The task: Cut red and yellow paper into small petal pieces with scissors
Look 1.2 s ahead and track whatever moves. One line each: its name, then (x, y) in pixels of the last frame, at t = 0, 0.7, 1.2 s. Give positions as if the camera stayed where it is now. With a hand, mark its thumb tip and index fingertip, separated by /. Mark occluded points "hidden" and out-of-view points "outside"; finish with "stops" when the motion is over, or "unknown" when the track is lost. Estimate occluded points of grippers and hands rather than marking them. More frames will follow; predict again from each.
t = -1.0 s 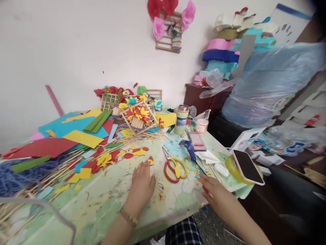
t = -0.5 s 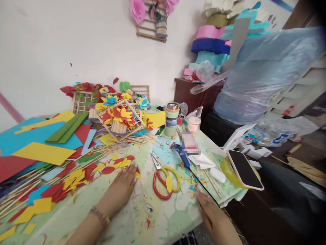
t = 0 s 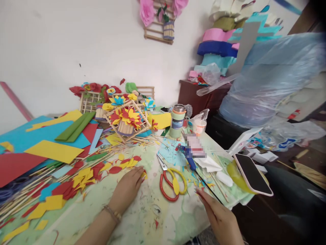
small yellow paper petal: (144, 176) (138, 165) (133, 165)
left hand: (141, 176)/(145, 171) (134, 169)/(135, 170) (133, 165)/(131, 166)
right hand: (205, 200)/(193, 190) (143, 165)/(136, 164) (138, 164)/(134, 161)

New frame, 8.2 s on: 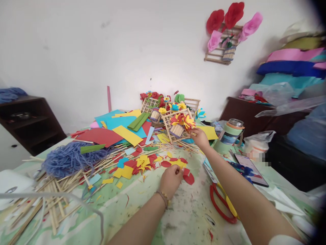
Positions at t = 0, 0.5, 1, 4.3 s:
red paper petals: (188, 177) (188, 177) (188, 177) (179, 165)
left hand: (182, 169)/(180, 177) (182, 171)/(180, 178) (180, 166)/(179, 175) (134, 165)/(126, 168)
right hand: (189, 134)/(188, 132) (183, 163)/(181, 163) (187, 159)/(189, 165) (183, 170)/(181, 162)

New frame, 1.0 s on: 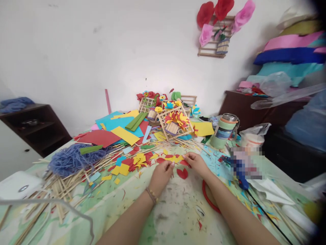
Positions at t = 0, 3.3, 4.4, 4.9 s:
red paper petals: (182, 174) (175, 161) stops
left hand: (173, 162)/(173, 170) (130, 163)/(123, 166) (136, 168)/(144, 157) (140, 155)/(142, 156)
right hand: (181, 155)/(184, 161) (179, 166)/(177, 158) stops

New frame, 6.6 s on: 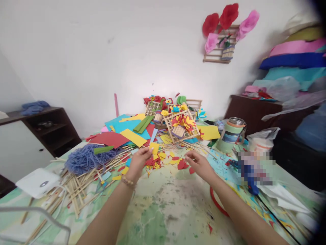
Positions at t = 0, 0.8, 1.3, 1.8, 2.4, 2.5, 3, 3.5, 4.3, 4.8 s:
red and yellow handled scissors: (215, 195) (215, 195) (215, 195) (215, 195) (217, 187) (218, 182) (203, 156) (196, 173) stops
small yellow paper square: (154, 148) (171, 155) (157, 149) (159, 152) (164, 152) (165, 154) (174, 141) (180, 150) (181, 153) (181, 153)
yellow paper petal: hidden (232, 200) (202, 178) (181, 162) (175, 163) (175, 163) (175, 163) hidden hidden hidden
left hand: (155, 147)/(154, 152) (175, 159)/(170, 161) (162, 151)/(157, 154) (165, 152)/(160, 156) (169, 155)/(164, 157) (170, 155)/(165, 159) (178, 145)/(172, 147) (184, 153)/(177, 158) (187, 157)/(180, 163) (187, 157)/(181, 163)
right hand: (184, 156)/(184, 158) (228, 199)/(226, 194) unknown

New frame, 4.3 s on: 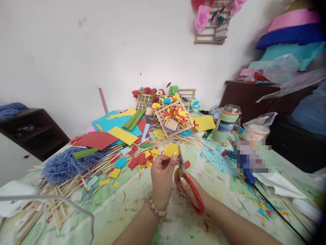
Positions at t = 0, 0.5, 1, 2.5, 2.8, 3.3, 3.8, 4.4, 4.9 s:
small yellow paper square: (172, 150) (172, 151) (172, 150) (173, 150) (173, 151) (171, 152) (172, 153) (169, 155) (168, 157)
left hand: (178, 155)/(172, 161) (178, 155)/(173, 161) (180, 154)/(172, 160) (181, 157)/(171, 159) (181, 157)/(171, 160) (179, 159)/(168, 159) (180, 160)/(169, 161) (177, 163)/(166, 162) (176, 165)/(165, 163)
right hand: (179, 179)/(176, 184) (180, 178)/(177, 183) (179, 177)/(178, 183) (180, 176)/(180, 182) (181, 177)/(180, 182) (181, 178)/(181, 183) (182, 176)/(181, 183) (181, 178)/(183, 183) (181, 179)/(185, 184)

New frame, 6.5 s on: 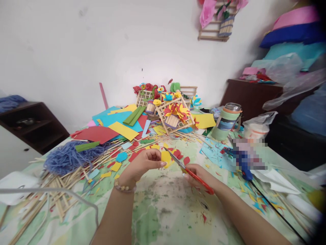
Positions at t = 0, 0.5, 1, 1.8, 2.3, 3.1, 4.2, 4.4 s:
red and yellow handled scissors: (186, 171) (189, 173) (201, 162) hidden hidden (182, 178) stops
small yellow paper square: (166, 159) (185, 193) (184, 166) (185, 166) (188, 162) (168, 146) (170, 150) (170, 151)
left hand: (170, 167)/(159, 162) (186, 199)/(180, 192) (188, 160)/(183, 167) (186, 157)/(183, 158) (188, 156)/(183, 167) (166, 148)/(169, 156) (169, 154)/(170, 165) (171, 155)/(171, 164)
right hand: (179, 179)/(190, 179) (180, 184)/(185, 183) (188, 160)/(189, 166) unknown

